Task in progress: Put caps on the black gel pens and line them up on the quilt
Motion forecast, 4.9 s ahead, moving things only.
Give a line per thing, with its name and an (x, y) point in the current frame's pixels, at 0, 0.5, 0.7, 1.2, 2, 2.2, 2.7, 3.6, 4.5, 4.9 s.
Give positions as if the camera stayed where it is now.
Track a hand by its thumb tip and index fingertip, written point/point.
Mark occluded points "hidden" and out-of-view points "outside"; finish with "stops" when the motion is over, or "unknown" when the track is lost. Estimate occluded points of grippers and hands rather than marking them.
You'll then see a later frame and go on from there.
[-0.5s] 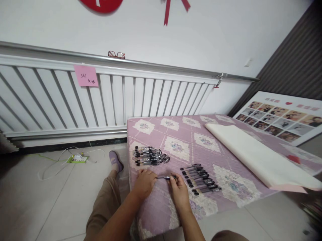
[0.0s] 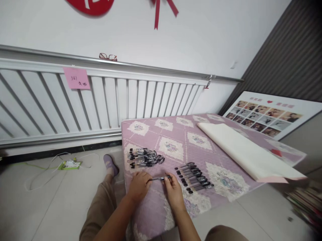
black gel pen: (160, 178) (169, 179) (185, 178) (194, 177) hidden hidden hidden hidden hidden hidden
black gel pen: hidden hidden hidden hidden hidden hidden (148, 171) (151, 179) stops
left hand: (150, 180)/(153, 181) (152, 180)/(153, 182) (152, 179)/(153, 182) (151, 179)/(152, 182) (147, 175)/(147, 168) (147, 175)/(147, 166) (147, 175)/(148, 172) (151, 179)/(152, 180) (149, 178)/(152, 177) (149, 177)/(152, 176)
right hand: (165, 177)/(165, 172) (176, 176)/(175, 172) (199, 174)/(197, 170) (204, 171)/(202, 170) (162, 168)/(159, 165) (156, 166)/(153, 160) (168, 168)/(165, 165) (170, 182)/(167, 180) (162, 180)/(161, 178) (162, 180)/(162, 180)

